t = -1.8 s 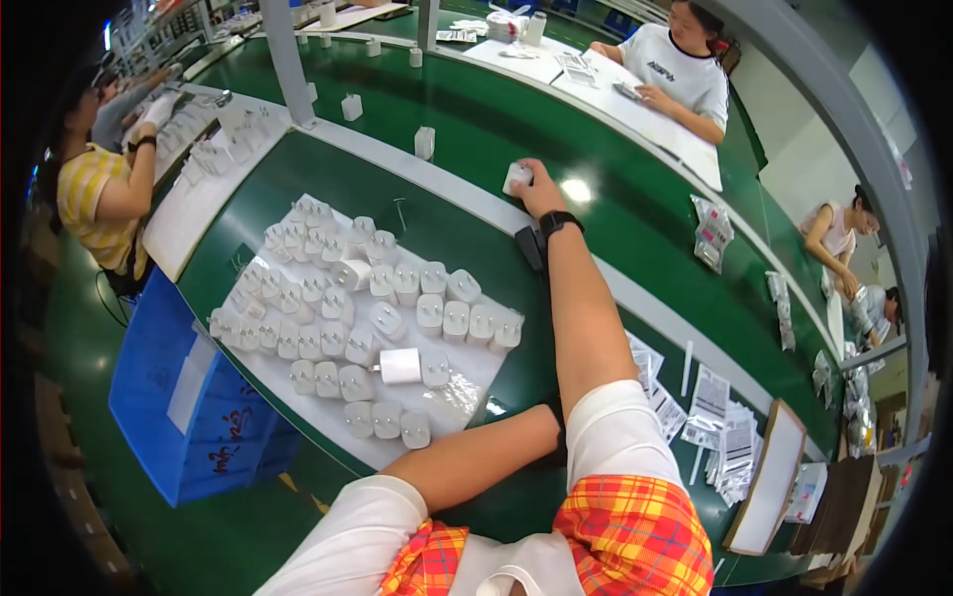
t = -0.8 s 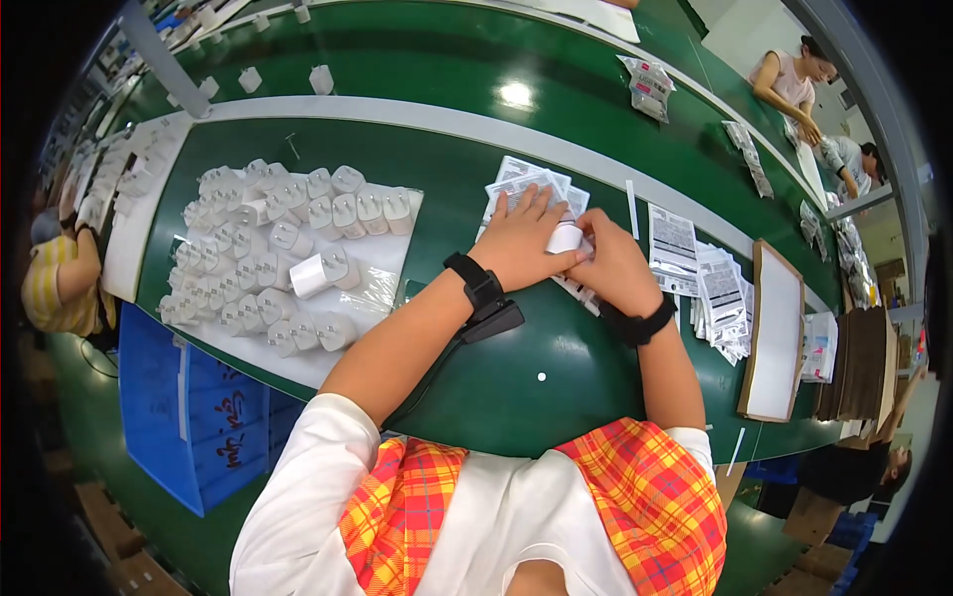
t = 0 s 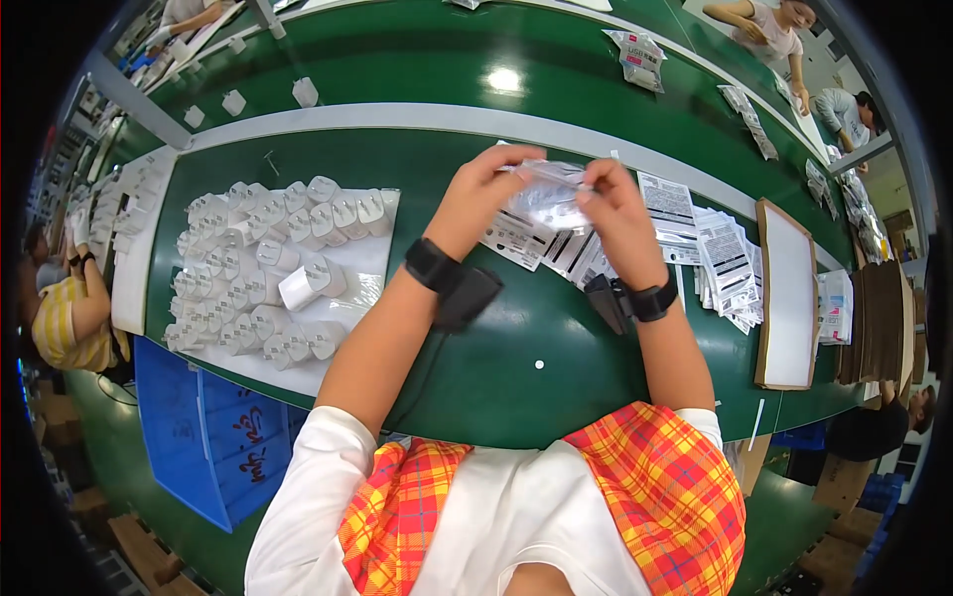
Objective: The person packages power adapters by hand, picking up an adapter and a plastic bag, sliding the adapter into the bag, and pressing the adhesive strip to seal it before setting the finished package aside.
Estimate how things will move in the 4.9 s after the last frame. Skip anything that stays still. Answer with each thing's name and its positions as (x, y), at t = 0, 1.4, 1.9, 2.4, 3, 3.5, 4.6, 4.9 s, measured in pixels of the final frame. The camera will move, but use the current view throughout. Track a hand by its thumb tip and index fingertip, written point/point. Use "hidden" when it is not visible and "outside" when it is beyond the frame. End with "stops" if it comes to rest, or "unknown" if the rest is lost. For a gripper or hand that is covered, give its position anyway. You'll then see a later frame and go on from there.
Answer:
white power adapter: (235, 103) (235, 103) (235, 103) (235, 103) (235, 103) (235, 103) (235, 103) (496, 68)
printed plastic bag: (549, 194) (594, 169) (581, 204) (583, 197) (586, 207) (617, 131) (642, 90) (642, 90)
left hand: (517, 182)/(529, 148) (542, 179)/(544, 173) (541, 238)/(557, 230) (551, 242)/(568, 226) (552, 238)/(561, 221) (521, 199)/(535, 180) (547, 224)/(548, 202) (527, 216)/(536, 191)
right hand: (578, 202)/(584, 182) (609, 183)/(594, 184) (589, 256)/(574, 242) (571, 266)/(568, 264) (782, 392)/(796, 371) (611, 147)/(623, 112) (424, 83)/(417, 48) (461, 51)/(467, 43)

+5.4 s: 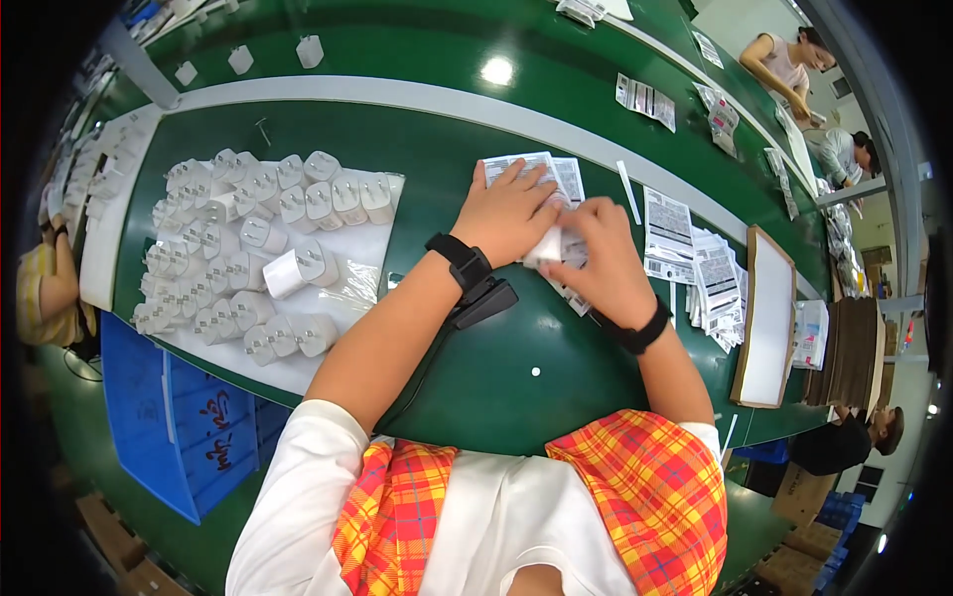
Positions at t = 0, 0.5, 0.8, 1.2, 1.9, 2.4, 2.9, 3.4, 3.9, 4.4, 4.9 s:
white power adapter: (545, 247) (606, 213) (569, 222) (600, 222) hidden hidden hidden hidden hidden hidden hidden
white power adapter: (310, 52) (310, 52) (310, 52) (310, 52) (310, 52) (310, 52) (310, 52) (310, 52) (310, 52) (410, 53) (574, 170)
printed plastic bag: (529, 182) (579, 196) (569, 191) (604, 190) (589, 209) (601, 224) (609, 226) (691, 133) stops
printed plastic bag: hidden hidden hidden hidden hidden hidden hidden (557, 211) (560, 205) (545, 192) (529, 179)
left hand: (535, 220)/(551, 184) (559, 192)/(556, 154) (560, 189)/(556, 176) (558, 179)/(562, 177) (548, 258)/(568, 235) (554, 265)/(569, 240) (548, 244)/(560, 224) (535, 204)/(543, 189) (551, 222)/(552, 181) (573, 227)/(580, 208) (543, 215)/(551, 187)
right hand: (561, 256)/(571, 211) (587, 202)/(594, 180) (603, 213)/(599, 187) (614, 198)/(603, 202) (576, 267)/(572, 264) (750, 450)/(753, 442) (626, 252)/(627, 201) (588, 199)/(575, 173) (594, 291)/(581, 274) (421, 61)/(431, 34) (578, 205)/(577, 155)

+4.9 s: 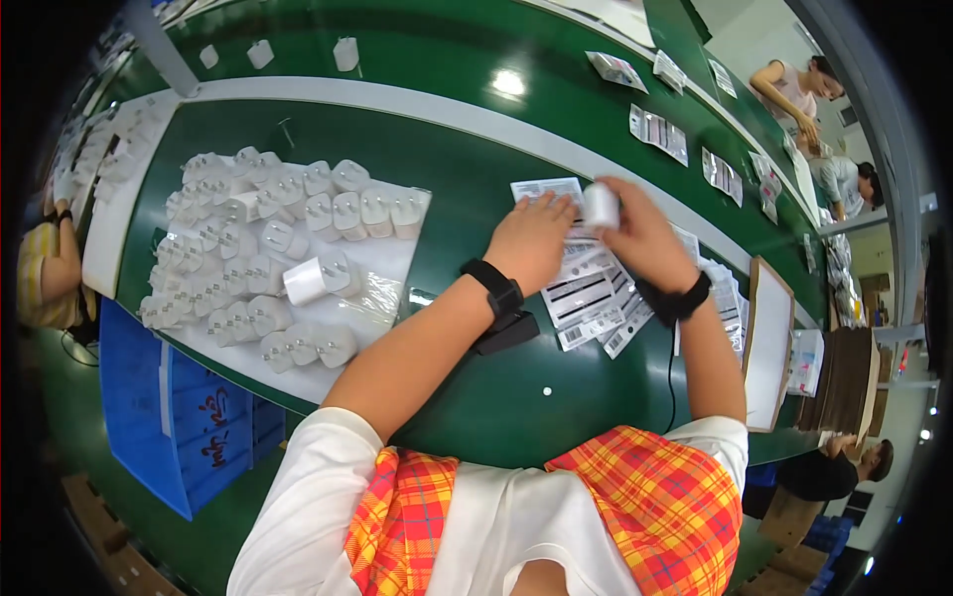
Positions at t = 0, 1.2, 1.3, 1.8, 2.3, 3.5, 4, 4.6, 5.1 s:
white power adapter: (600, 207) (598, 273) (601, 265) hidden hidden hidden hidden hidden hidden
white power adapter: (345, 55) (345, 55) (345, 55) (345, 55) (345, 55) (345, 55) (345, 55) (470, 65) (622, 224)
printed plastic bag: (548, 206) (619, 236) (618, 232) (612, 246) (618, 254) (714, 152) stops
printed plastic bag: hidden hidden hidden hidden hidden (569, 259) (577, 246) (558, 230) (541, 216)
left hand: (558, 240)/(567, 213) (571, 203)/(567, 212) (568, 198)/(569, 208) (549, 264)/(567, 255) (556, 267)/(576, 252) (550, 243)/(563, 222) (560, 260)/(561, 209) (570, 259)/(567, 235) (547, 253)/(551, 230)
right hand: (594, 234)/(595, 185) (618, 226)/(607, 226) (605, 226)/(593, 231) (597, 289)/(582, 277) (599, 311)/(591, 305) (597, 251)/(594, 225) (603, 344)/(591, 335) (479, 62)/(482, 57) (608, 231)/(611, 191)

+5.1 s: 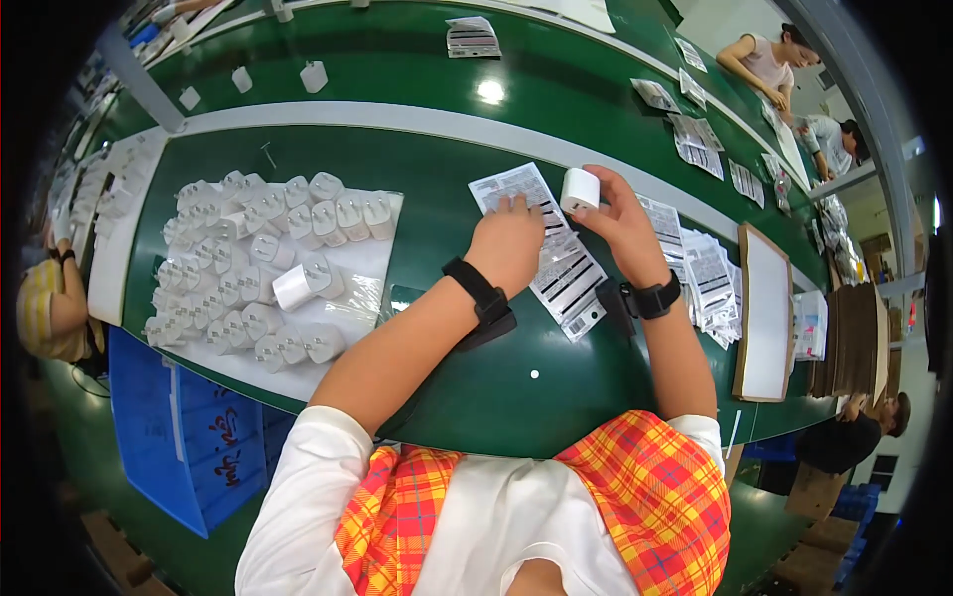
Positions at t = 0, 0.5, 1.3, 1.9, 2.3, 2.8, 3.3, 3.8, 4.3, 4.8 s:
white power adapter: (579, 191) (581, 234) (582, 242) (599, 231) (596, 255) (597, 257) (595, 259) (563, 246) (558, 222) (567, 219)
printed plastic bag: (518, 206) (530, 196) (531, 195) (542, 194) (543, 193) (548, 196) (553, 196) (544, 195) (535, 193) (585, 182)
left hand: (528, 240)/(530, 218) (518, 231)/(527, 215) (515, 224)/(528, 201) (511, 226)/(520, 211) (513, 224)/(520, 211) (508, 210)/(523, 190) (514, 210)/(529, 191) (522, 197)/(527, 179) (532, 226)/(530, 182) (541, 187)/(542, 161)
right hand: (581, 209)/(582, 172) (558, 250)/(562, 204) (555, 258)/(561, 214) (556, 242)/(561, 202) (556, 258)/(557, 222) (556, 260)/(557, 221) (553, 265)/(555, 225) (539, 240)/(553, 196) (555, 220)/(565, 203) (606, 182)/(609, 170)

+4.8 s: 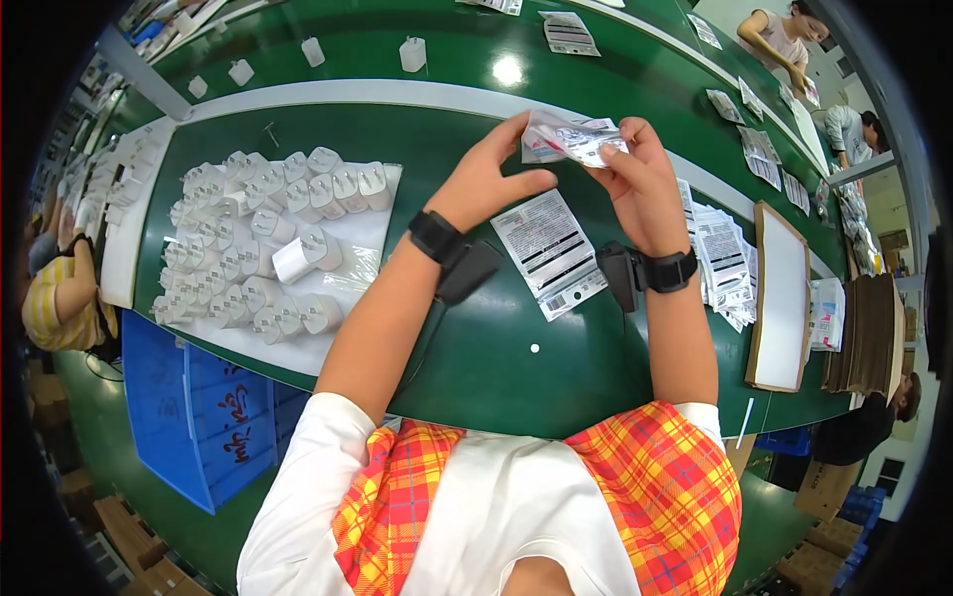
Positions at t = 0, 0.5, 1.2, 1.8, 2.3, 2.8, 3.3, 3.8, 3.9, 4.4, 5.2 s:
white power adapter: (412, 55) (412, 55) (412, 55) (412, 55) (412, 55) (412, 55) (412, 55) (496, 55) (512, 67) (506, 211) hidden
printed plastic bag: (572, 140) (574, 159) (569, 184) (579, 198) (575, 171) (668, 93) stops
printed plastic bag: (549, 253) (549, 253) (549, 253) (549, 253) (549, 253) (540, 245) (550, 244) (517, 181) (499, 177) (491, 160) (510, 156)
left hand: (538, 153)/(539, 128) (547, 157)/(551, 154) (541, 226)/(559, 210) (554, 225)/(558, 203) (535, 211)/(546, 187) (528, 221)/(543, 196) (530, 228)/(537, 179) (519, 196)/(529, 171) (519, 188)/(526, 165) (509, 173)/(506, 147) (483, 164)/(493, 127)
right hand: (604, 145)/(608, 134) (602, 168)/(588, 160) (565, 243)/(555, 235) (734, 471)/(745, 464) (600, 167)/(612, 122) (555, 266)/(545, 244) (589, 298)/(576, 280) (517, 51)/(526, 51) (539, 64)/(533, 56) (532, 222)/(536, 172) (536, 181)/(541, 166)

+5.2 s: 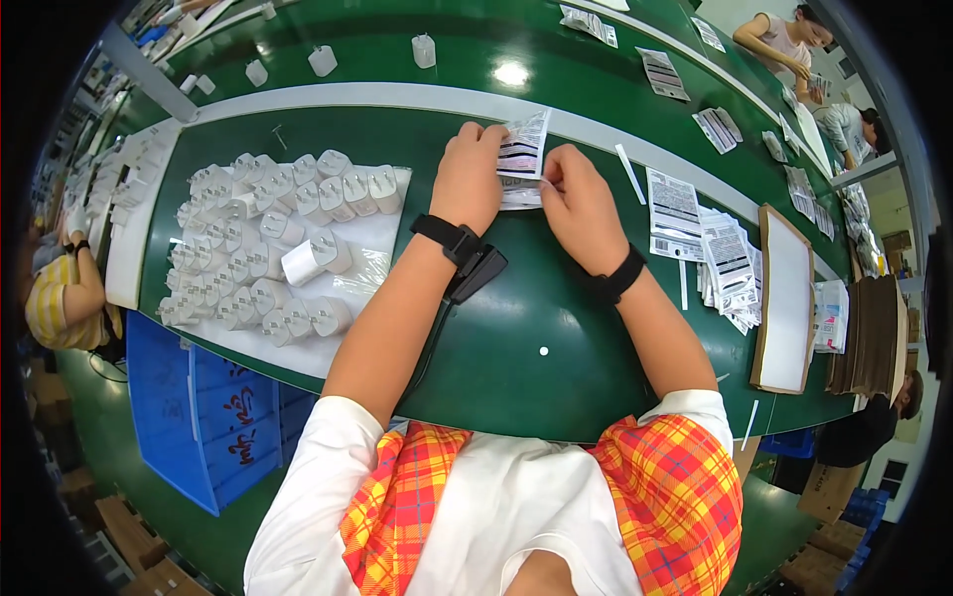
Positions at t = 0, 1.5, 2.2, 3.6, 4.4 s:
printed plastic bag: (521, 161) (587, 203) (589, 210) (715, 109) (715, 109)
stack of printed plastic bags: (675, 215) (675, 215) (675, 215) (627, 219) (569, 212)
white backing strip: (631, 174) (631, 174) (631, 174) (607, 170) (508, 165)
left hand: (493, 168)/(503, 131) (549, 235)/(569, 225) (549, 239)/(566, 225) (546, 201)/(566, 176) (551, 213)/(574, 192)
right hand: (546, 186)/(552, 171) (573, 254)/(573, 249) (592, 274)/(576, 267) (615, 244)/(615, 212) (572, 248)/(558, 219)

